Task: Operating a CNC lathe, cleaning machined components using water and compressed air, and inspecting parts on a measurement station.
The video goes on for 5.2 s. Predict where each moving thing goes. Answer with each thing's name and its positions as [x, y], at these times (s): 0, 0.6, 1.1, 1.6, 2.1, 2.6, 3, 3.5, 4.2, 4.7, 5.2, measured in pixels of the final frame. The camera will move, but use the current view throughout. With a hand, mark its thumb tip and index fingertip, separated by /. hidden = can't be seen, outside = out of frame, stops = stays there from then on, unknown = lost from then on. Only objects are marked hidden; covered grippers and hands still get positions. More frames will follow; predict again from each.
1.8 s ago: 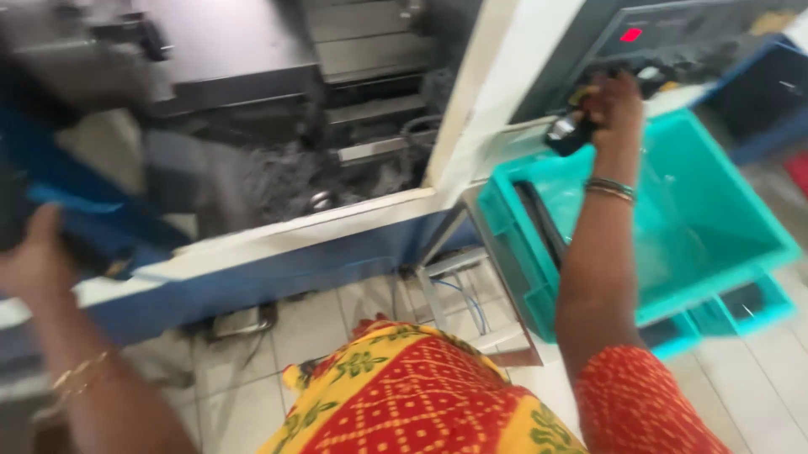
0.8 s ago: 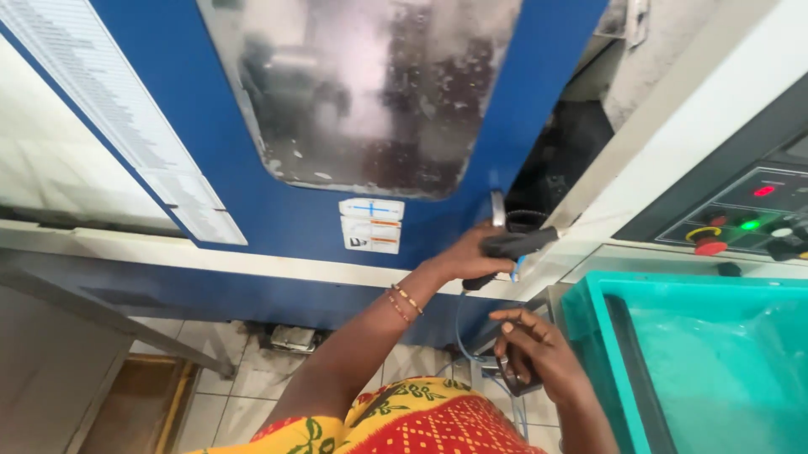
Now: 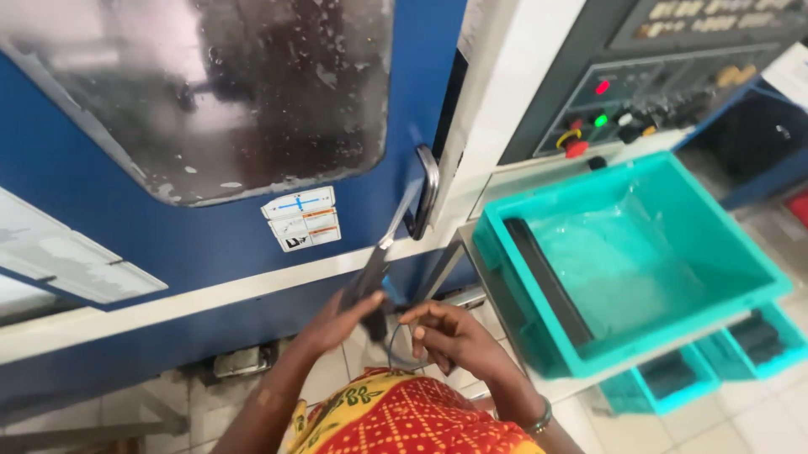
black air blow gun with blue hose: [370, 284] [355, 302] [341, 319] [394, 342] [401, 345] [388, 357] [401, 377] [411, 393] [441, 362] [477, 351] [468, 358]
black metal ring: [407, 347] [368, 363] [337, 376] [346, 370] [332, 374] [331, 407] [278, 336] [283, 326] [313, 297] [331, 300] [320, 297]
right hand: [416, 329]/[404, 321] [315, 443]/[305, 422] [402, 406]/[409, 347] [409, 398]/[413, 355] [409, 398]/[421, 351] [398, 407]/[406, 355] [421, 424]/[421, 381] [419, 423]/[429, 407] [450, 406]/[457, 397] [497, 397]/[495, 396] [487, 405]/[490, 401]

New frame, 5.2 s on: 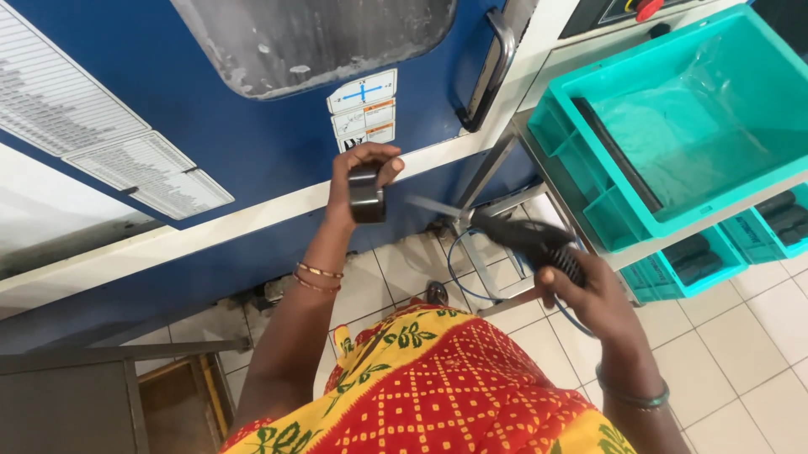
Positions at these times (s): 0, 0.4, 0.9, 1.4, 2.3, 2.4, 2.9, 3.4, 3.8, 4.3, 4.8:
black air blow gun with blue hose: [520, 240] [509, 252] [465, 256] [471, 272] [603, 172] [584, 176] hidden hidden hidden hidden hidden
black metal ring: [366, 193] [338, 212] [327, 222] [318, 247] outside outside outside outside outside outside outside
left hand: [402, 164]/[399, 154] [369, 183]/[377, 162] [331, 212]/[328, 197] [328, 235]/[319, 207] outside outside outside outside outside outside outside
right hand: [545, 277]/[543, 278] [535, 284]/[532, 285] [473, 302]/[479, 295] [492, 316]/[494, 307] [560, 200]/[618, 183] [533, 206]/[581, 189] outside outside outside outside outside

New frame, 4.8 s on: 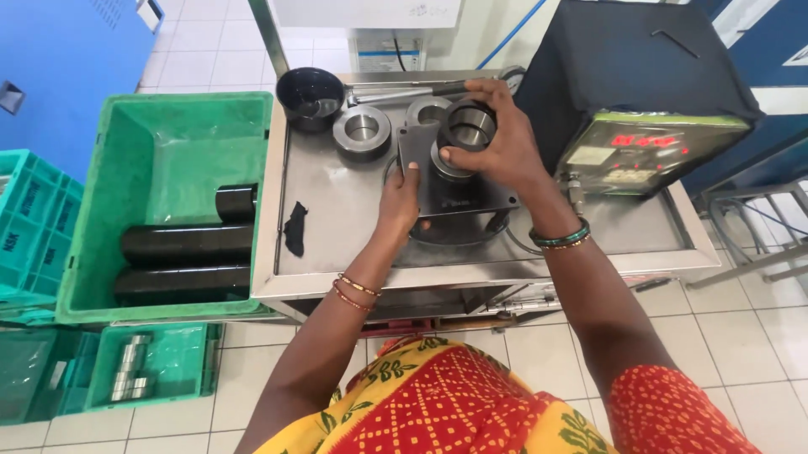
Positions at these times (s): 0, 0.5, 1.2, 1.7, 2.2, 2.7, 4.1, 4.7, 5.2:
black metal ring: [467, 130] [457, 130] [451, 141] [436, 141] [439, 143] [454, 140] [263, 216] hidden hidden
left hand: [415, 162]/[426, 175] [410, 164]/[424, 169] [406, 162]/[418, 174] [394, 163]/[406, 172] [393, 163]/[406, 175] [394, 176]/[401, 179] [249, 197]/[226, 212] [682, 282]/[690, 257] outside
right hand: [444, 152]/[472, 85] [431, 151]/[462, 99] [425, 154]/[466, 104] [429, 174]/[435, 105] [423, 186]/[435, 106] [435, 171]/[455, 103] [545, 323]/[543, 296] outside outside

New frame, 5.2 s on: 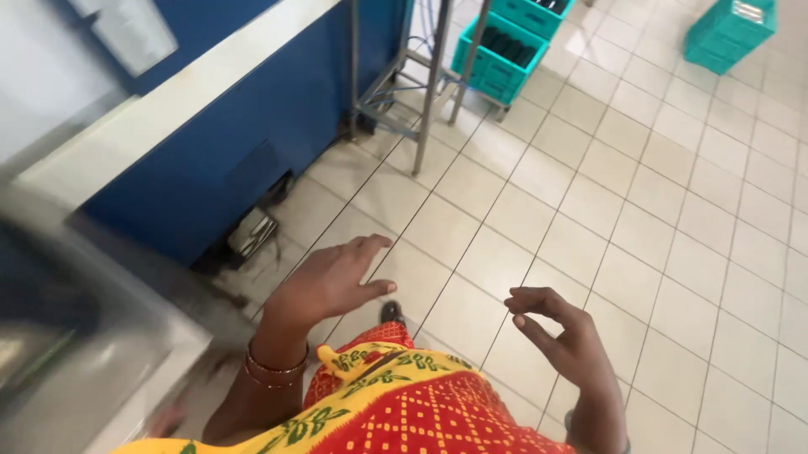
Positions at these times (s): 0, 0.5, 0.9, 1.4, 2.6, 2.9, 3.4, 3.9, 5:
blue sliding lathe door with window: [164, 25] [164, 25] [164, 25] [164, 25] outside outside outside outside outside
black air blow gun with blue hose: hidden outside outside outside outside outside outside outside [59, 53]
left hand: [392, 294]/[384, 251] [423, 143]/[421, 126] outside outside outside outside outside outside [119, 1]/[79, 7]
right hand: [516, 326]/[515, 305] [530, 162]/[532, 146] [536, 34]/[533, 20] outside outside outside outside outside outside

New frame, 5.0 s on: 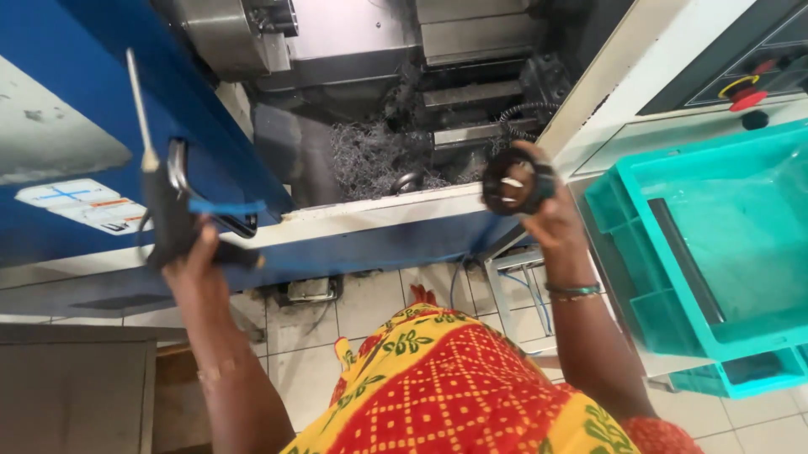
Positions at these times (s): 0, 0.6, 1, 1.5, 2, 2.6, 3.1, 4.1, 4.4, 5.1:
blue sliding lathe door with window: [82, 139] [82, 139] [45, 141] outside [25, 200] stops
black air blow gun with blue hose: [168, 214] [310, 263] [258, 258] [208, 263] [197, 267] [219, 264] [346, 145] [229, 45] [243, 56] [340, 110]
black metal ring: [515, 183] [430, 143] [418, 71] outside outside outside outside [416, 62] [418, 64] [448, 76]
black metal ring: [282, 16] [282, 16] [282, 16] [282, 16] [299, 37] [303, 33] [341, 69] [404, 118] [408, 121] [434, 129]
left hand: [215, 233]/[188, 208] [328, 297]/[327, 263] [305, 255]/[266, 249] [221, 249]/[206, 258] [216, 249]/[194, 255] [249, 254]/[225, 254] [377, 172]/[363, 177] [247, 21]/[251, 57] [266, 37]/[258, 63] [358, 149]/[338, 120]
right hand: [553, 207]/[522, 145] [452, 150]/[424, 108] [446, 51]/[411, 65] outside outside outside outside [449, 36]/[402, 56] [449, 38]/[404, 59] [479, 50]/[433, 73]

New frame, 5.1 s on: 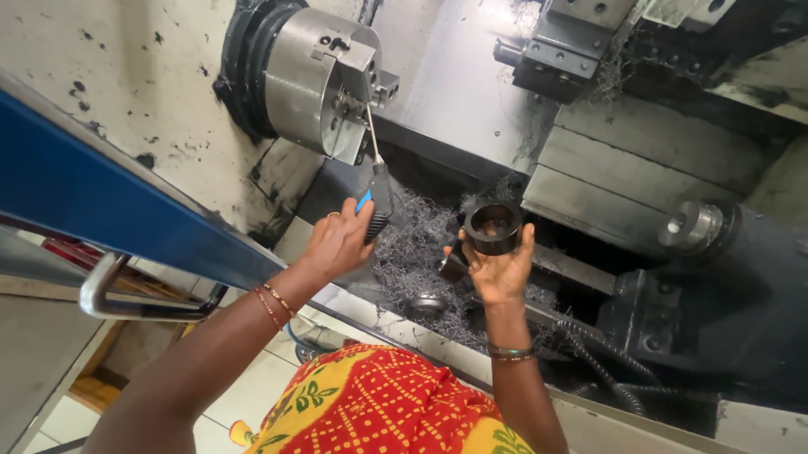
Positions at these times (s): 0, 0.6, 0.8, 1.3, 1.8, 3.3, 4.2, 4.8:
black air blow gun with blue hose: [376, 199] [381, 190] [391, 180] [349, 195] [383, 185] [108, 350] [97, 345] [84, 340]
black metal ring: [494, 228] [495, 233] [494, 238] [487, 236] [486, 236] [387, 120] [374, 125] [370, 126]
black metal ring: [453, 266] [457, 270] [456, 278] [454, 276] [454, 276] [394, 163] [401, 172] [399, 173]
left hand: [373, 241]/[369, 209] [370, 232]/[371, 198] [380, 228]/[378, 192] [365, 240]/[342, 209] [380, 233]/[368, 188] [137, 327]/[106, 331] [131, 317]/[100, 323] [127, 314]/[97, 302]
right hand: [535, 225]/[481, 216] [537, 231]/[484, 221] [535, 234]/[484, 224] [528, 231]/[480, 224] [526, 234]/[479, 225] [390, 132]/[388, 112] [372, 132]/[395, 115] [367, 135]/[389, 115]

